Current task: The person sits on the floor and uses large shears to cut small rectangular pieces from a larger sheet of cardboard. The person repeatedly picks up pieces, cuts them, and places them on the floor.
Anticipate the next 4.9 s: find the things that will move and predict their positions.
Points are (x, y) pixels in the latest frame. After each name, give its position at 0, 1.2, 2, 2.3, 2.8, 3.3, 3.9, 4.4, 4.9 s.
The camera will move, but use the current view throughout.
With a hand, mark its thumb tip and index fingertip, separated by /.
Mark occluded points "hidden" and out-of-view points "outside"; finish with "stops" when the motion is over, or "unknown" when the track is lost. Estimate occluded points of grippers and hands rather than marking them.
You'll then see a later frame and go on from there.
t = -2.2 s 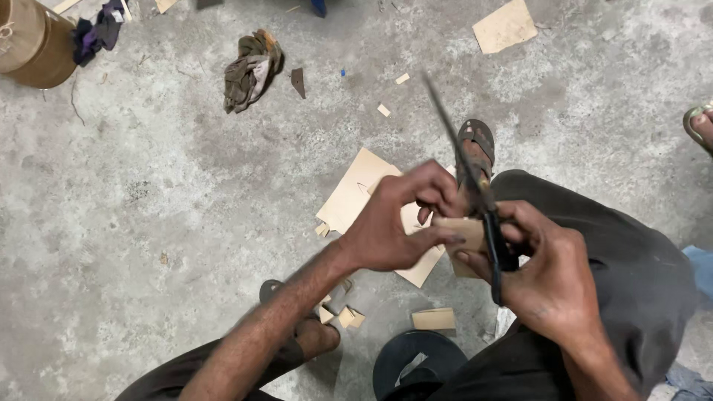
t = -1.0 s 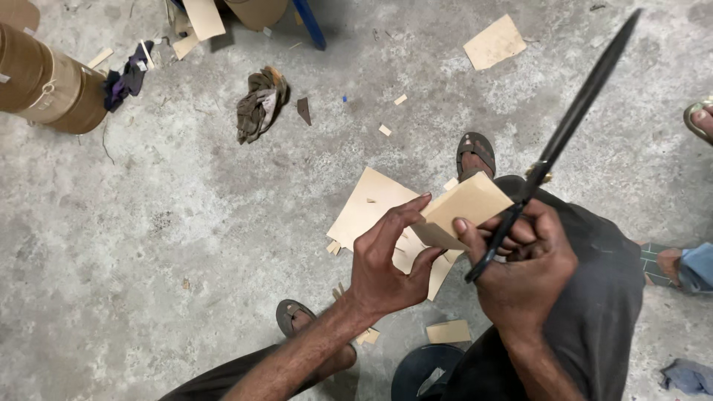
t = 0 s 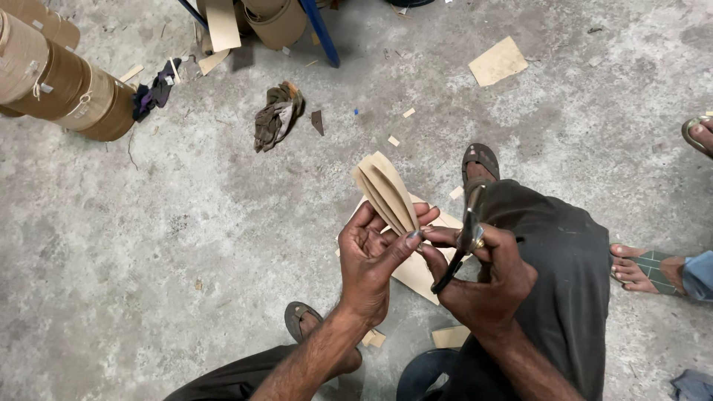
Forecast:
large black-handled shears: (471, 232) (463, 185) (375, 265) (378, 260) (384, 261) (386, 257) (399, 234) (419, 207) (391, 250)
folded cardboard strips: (388, 196) (378, 248) (295, 209) (301, 214) (310, 214) (302, 220) (311, 226) (383, 262) (289, 210)
left hand: (417, 237)/(406, 200) (416, 299)/(419, 243) (320, 217)/(325, 218) (325, 222)/(330, 223) (332, 224)/(337, 232) (326, 226)/(332, 227) (335, 234)/(343, 231) (391, 309)/(395, 255) (308, 221)/(311, 212)
right hand: (420, 250)/(462, 229) (430, 260)/(438, 220) (418, 343)/(372, 277) (415, 340)/(375, 274) (400, 343)/(386, 288) (394, 331)/(387, 290) (393, 306)/(392, 267) (429, 282)/(419, 264) (421, 306)/(384, 263)

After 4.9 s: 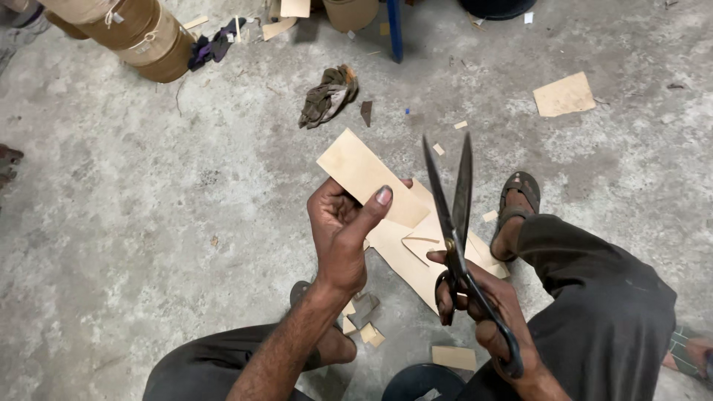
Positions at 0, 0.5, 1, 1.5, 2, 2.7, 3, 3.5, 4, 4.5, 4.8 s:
large black-handled shears: (455, 245) (436, 253) (437, 256) (435, 250) (441, 250) (483, 205) (489, 201) (463, 222) (463, 221) (468, 223) (469, 223)
folded cardboard strips: (371, 178) (378, 182) (383, 186) (381, 185) (401, 192) (423, 283) (430, 281) (434, 279) (429, 277) (428, 272) (432, 277)
left hand: (388, 194)/(390, 187) (396, 199)/(397, 192) (400, 202)/(402, 198) (396, 200)/(396, 194) (416, 209)/(417, 200) (400, 286)/(426, 264) (411, 294)/(410, 292) (418, 276)/(412, 285) (406, 278)/(398, 289) (405, 268)/(403, 252) (407, 272)/(407, 273)
right hand: (484, 307)/(436, 256) (469, 334)/(423, 266) (457, 330)/(424, 278) (433, 319)/(429, 286) (437, 287)/(433, 267) (448, 265)/(462, 230) (450, 264)/(466, 227) (433, 285)/(447, 244) (427, 290)/(445, 244) (431, 282)/(447, 246) (432, 285)/(447, 247)

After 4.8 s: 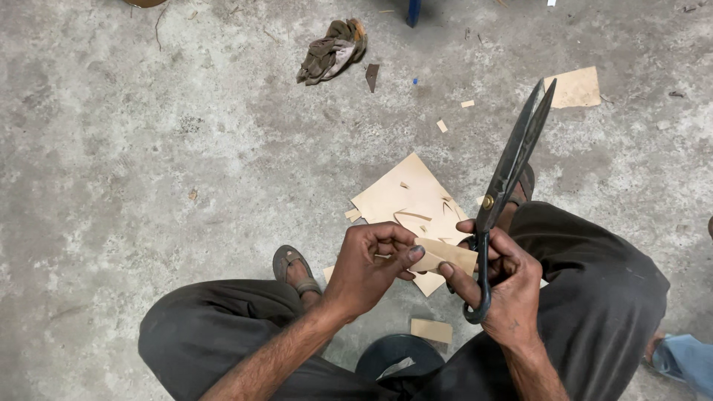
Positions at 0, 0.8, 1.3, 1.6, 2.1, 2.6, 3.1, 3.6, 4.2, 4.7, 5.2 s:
large black-handled shears: (489, 205) (497, 204) (471, 219) (422, 246) (414, 244) (413, 247) (414, 244) (415, 239) (477, 204) (478, 204) (485, 197)
folded cardboard strips: (443, 257) (445, 257) (414, 228) (374, 190) (377, 202) (371, 208) (384, 219) (372, 204) (435, 262) (432, 264) (421, 247)
left hand: (419, 251)/(418, 252) (418, 251)/(418, 262) (410, 226)/(411, 232) (373, 195)/(377, 199) (381, 205)/(386, 206) (379, 209)/(383, 209) (393, 217)/(397, 217) (374, 202)/(384, 200) (428, 293)/(455, 244) (420, 286)/(436, 243) (393, 254)/(412, 216)
right hand: (443, 266)/(461, 228) (444, 266)/(461, 230) (449, 295)/(444, 240) (443, 329)/(412, 259) (430, 329)/(408, 261) (410, 324)/(407, 271) (413, 314)/(403, 265) (405, 308)/(408, 270) (463, 265)/(456, 234) (454, 271)/(455, 235) (454, 263)/(460, 227)

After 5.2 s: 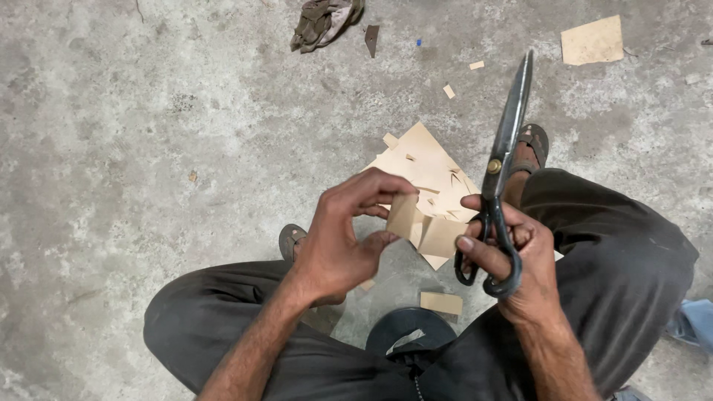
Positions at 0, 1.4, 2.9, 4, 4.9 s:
large black-handled shears: (495, 170) (462, 194) (414, 224) (413, 242) (416, 239)
folded cardboard strips: (423, 226) (376, 190) (355, 184) (404, 150) (420, 173)
left hand: (393, 235)/(413, 195) (384, 194)/(383, 188) (365, 189)/(361, 190) (359, 166)/(376, 140) (385, 189)/(404, 160)
right hand: (459, 242)/(466, 203) (435, 269)/(436, 219) (419, 310)/(410, 253) (486, 311)/(404, 270) (449, 310)/(404, 262)

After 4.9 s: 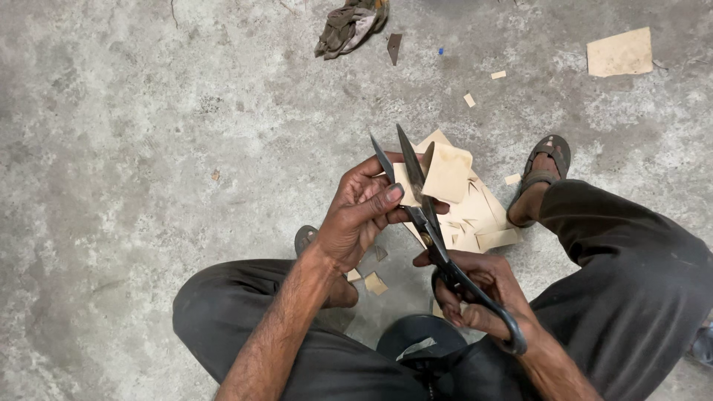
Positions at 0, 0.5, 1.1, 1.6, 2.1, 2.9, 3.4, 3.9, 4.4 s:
large black-handled shears: (432, 241) (443, 222) outside outside outside (706, 181) (712, 178) (495, 166) (495, 165)
folded cardboard strips: (438, 175) (352, 166) hidden hidden hidden hidden hidden hidden hidden
rectangular cardboard piece: (497, 239) (497, 239) (497, 239) (505, 252) (476, 292) (462, 287) (474, 232) (411, 183) (415, 191)
rectangular cardboard piece: (458, 306) (458, 306) (458, 306) (458, 306) (458, 306) (460, 292) (477, 235) (424, 186) (418, 195)
left hand: (404, 189)/(422, 162) (343, 173)/(333, 160) (458, 246)/(466, 225) (480, 261)/(490, 240) (460, 294)/(462, 290) (454, 288)/(451, 282) (482, 236)/(472, 224) (415, 174)/(414, 147) (415, 195)/(430, 175)
right hand: (464, 310)/(420, 264) (471, 288)/(451, 246) outside/(676, 246) (712, 299)/(659, 272) outside/(667, 250) outside/(642, 216) (707, 224)/(645, 206) (462, 225)/(485, 193) (449, 229)/(469, 190)

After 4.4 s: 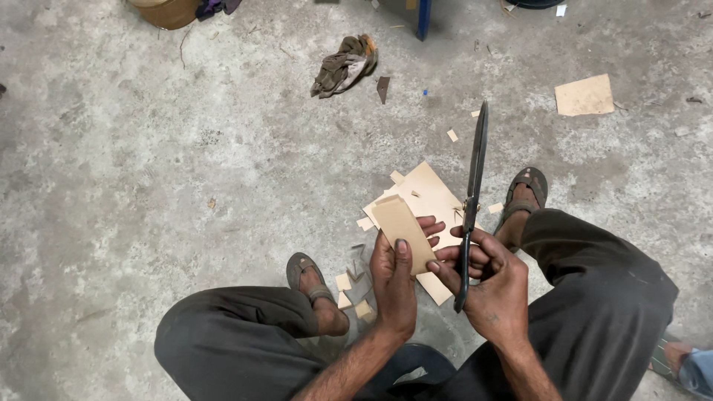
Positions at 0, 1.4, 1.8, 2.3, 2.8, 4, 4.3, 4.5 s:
large black-handled shears: (470, 211) (412, 250) (392, 254) (403, 262) (459, 209) (399, 252) (403, 255) (402, 259)
rectangular cardboard piece: (402, 232) (331, 211) (328, 216) (333, 220) (383, 236) (340, 211) stops
rectangular cardboard piece: (404, 236) (331, 214) (328, 219) (332, 222) (383, 238) (340, 213) stops
left hand: (401, 236)/(415, 219) (356, 213)/(357, 213) (353, 214)/(353, 218) (355, 217)/(356, 219) (402, 236)/(404, 230) (356, 223)/(354, 215) (362, 226)/(361, 221) (361, 226)/(360, 220)
right hand: (432, 266)/(450, 232) (440, 323)/(409, 272) (420, 337)/(395, 280) (409, 330)/(406, 297) (427, 273)/(434, 241) (434, 331)/(404, 275) (432, 337)/(403, 278) (423, 335)/(405, 286)

